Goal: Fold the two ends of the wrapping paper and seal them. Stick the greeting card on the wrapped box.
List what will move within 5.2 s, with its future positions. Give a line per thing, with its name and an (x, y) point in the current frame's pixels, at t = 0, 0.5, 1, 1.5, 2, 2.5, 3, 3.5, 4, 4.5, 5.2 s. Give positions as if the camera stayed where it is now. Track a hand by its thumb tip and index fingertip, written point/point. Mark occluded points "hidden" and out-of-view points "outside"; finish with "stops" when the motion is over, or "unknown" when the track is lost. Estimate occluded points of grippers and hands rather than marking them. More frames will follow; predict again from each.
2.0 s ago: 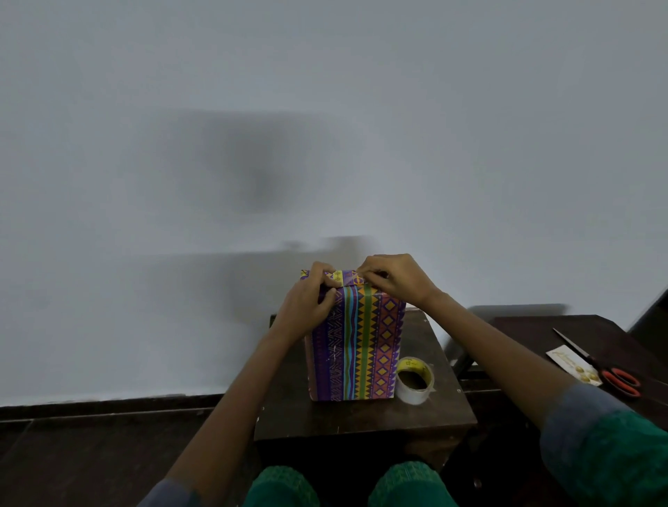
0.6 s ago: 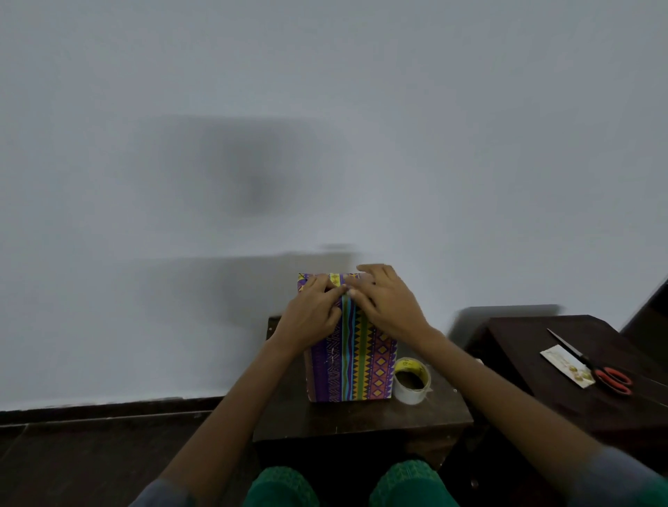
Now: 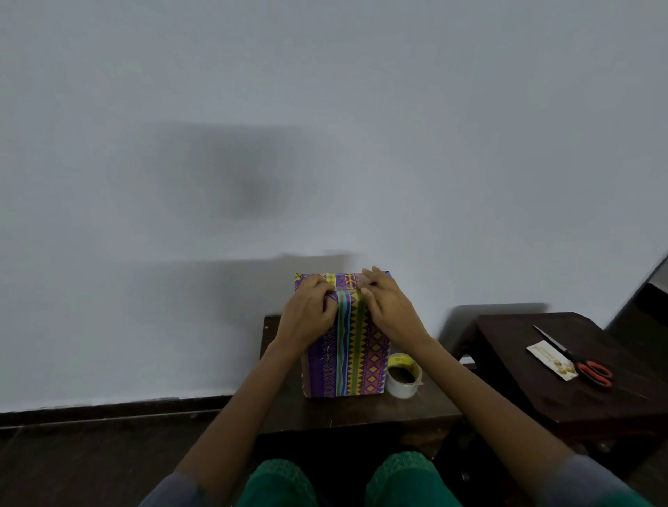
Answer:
box wrapped in purple patterned paper: (345, 339) (345, 337) (344, 328) (327, 304) (337, 321) (325, 333) (332, 336) (331, 341) (333, 344) (332, 339) (339, 323)
left hand: (330, 294)/(332, 288) (332, 279)/(287, 265) (327, 339)/(306, 322) (312, 306)/(299, 307) (280, 295)/(308, 323) (268, 301)/(288, 318) (282, 285)/(301, 294) (306, 291)/(309, 298) (328, 282)/(290, 270) (284, 270)/(271, 269) (330, 336)/(303, 303)
right hand: (364, 286)/(355, 282) (350, 278)/(367, 260) (380, 305)/(371, 315) (374, 316)/(366, 295) (384, 305)/(371, 311) (376, 302)/(356, 317) (377, 265)/(371, 278) (359, 280)/(369, 271) (342, 273)/(375, 267) (369, 274)/(380, 274) (353, 305)/(394, 291)

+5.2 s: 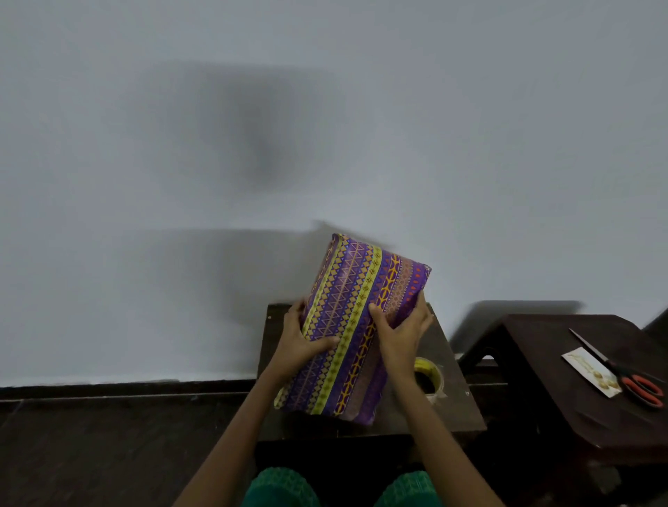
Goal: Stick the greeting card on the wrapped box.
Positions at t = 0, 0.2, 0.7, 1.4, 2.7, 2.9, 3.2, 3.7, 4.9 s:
box wrapped in purple patterned paper: (353, 329) (339, 344) (333, 349) (326, 331) (337, 320) stops
left hand: (341, 342)/(311, 299) (329, 343)/(293, 309) (319, 333)/(308, 327) (336, 332)/(326, 348) (360, 318)/(347, 331) (333, 328)/(335, 344) (329, 328)/(327, 337) (420, 329)/(420, 328) (541, 374)/(527, 364)
right hand: (370, 306)/(419, 290) (354, 321)/(405, 299) (356, 333)/(376, 329) (331, 304)/(341, 284) (393, 326)/(400, 335) (391, 327)/(403, 327) (397, 326)/(392, 315) (450, 328)/(448, 324) (584, 374)/(601, 364)

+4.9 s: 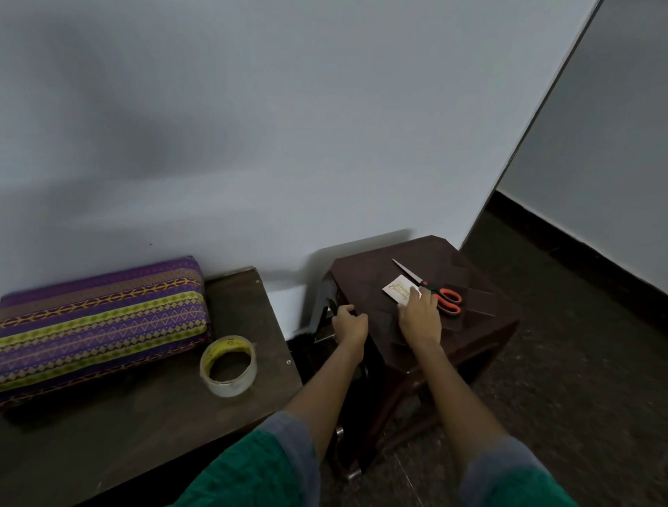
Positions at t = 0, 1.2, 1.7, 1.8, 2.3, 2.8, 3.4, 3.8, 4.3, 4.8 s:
white greeting card with gold balloons: (403, 292) (235, 304) (100, 320) (111, 316) (98, 319) stops
small piece of clear tape: hidden hidden hidden hidden hidden hidden (252, 353) (258, 350) (254, 329) (185, 349)
left hand: (363, 315)/(354, 308) (217, 305)/(213, 302) (50, 336)/(37, 321) (42, 336)/(39, 316) (104, 330)/(103, 312) (198, 356)/(206, 350) (227, 368)/(244, 370) (223, 377)/(244, 372) (201, 337)/(207, 334) (183, 344)/(189, 346)
right hand: (398, 304)/(412, 288) (245, 307)/(271, 283) (132, 304)/(122, 295) (134, 294)/(121, 291) (142, 290)/(135, 286) (260, 335)/(263, 343) (245, 347)/(245, 349) (262, 346)/(255, 349) (259, 328)/(249, 329) (191, 351)/(175, 346)

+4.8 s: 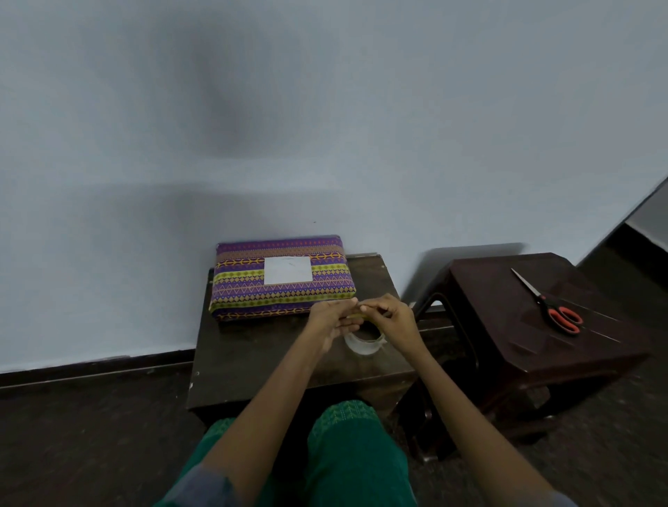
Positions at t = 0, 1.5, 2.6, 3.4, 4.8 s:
white greeting card with gold balloons: (288, 270) (288, 270) (286, 269) (287, 269) (289, 255)
small piece of clear tape: (359, 305) (357, 302) (298, 264) (292, 268) (289, 252)
left hand: (357, 301)/(360, 304) (347, 302)/(352, 298) (291, 276)/(284, 260) (288, 278)/(277, 258) (270, 259)/(263, 256)
right hand: (362, 308)/(357, 301) (357, 298)/(355, 307) (311, 267)/(297, 254) (303, 272)/(293, 256) (300, 261)/(314, 254)

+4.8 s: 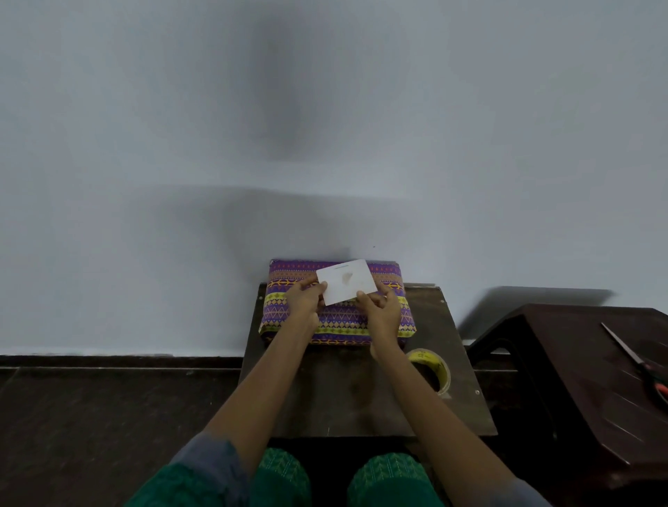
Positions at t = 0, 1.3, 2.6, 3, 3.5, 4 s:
left hand: (327, 285)/(319, 280) (322, 275)/(322, 275) (318, 282)/(315, 275) (318, 285)/(312, 277) (322, 296)/(333, 276) (332, 295)/(335, 284)
right hand: (359, 291)/(373, 283) (378, 270)/(380, 262) (361, 285)/(361, 285) (360, 286)/(360, 288) (359, 288)/(359, 290) (359, 287)/(361, 277)

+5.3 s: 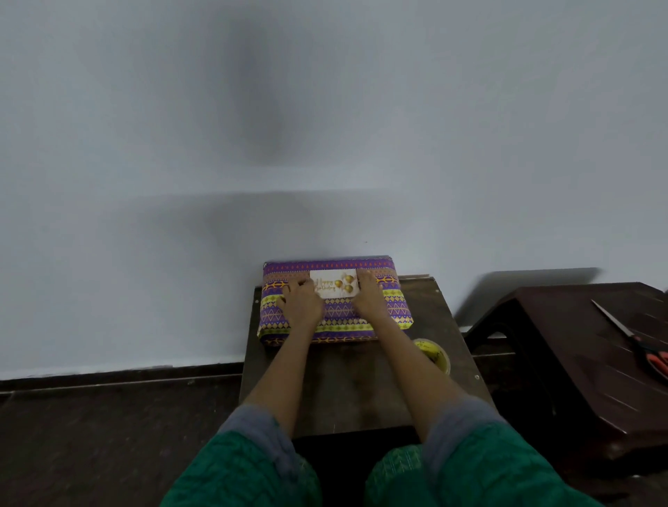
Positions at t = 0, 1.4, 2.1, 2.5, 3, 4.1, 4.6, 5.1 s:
box wrapped in purple patterned paper: (334, 300) (334, 300) (334, 300) (334, 300) (333, 299) (362, 344) stops
roll of clear tape with yellow core: (428, 362) (543, 358) (638, 371) (632, 368) stops
left hand: (315, 291)/(311, 282) (507, 362)/(500, 353) (598, 382)/(598, 358) (534, 347)/(523, 330) (309, 304)/(294, 290) (341, 336)/(326, 310) (351, 336)/(332, 312) (351, 329)/(331, 304)
right hand: (357, 295)/(358, 271) (523, 375)/(547, 362) (646, 406)/(664, 387) (573, 379)/(573, 360) (403, 305)/(413, 299) (406, 337)/(404, 324) (373, 341)/(382, 319) (387, 332)/(390, 315)

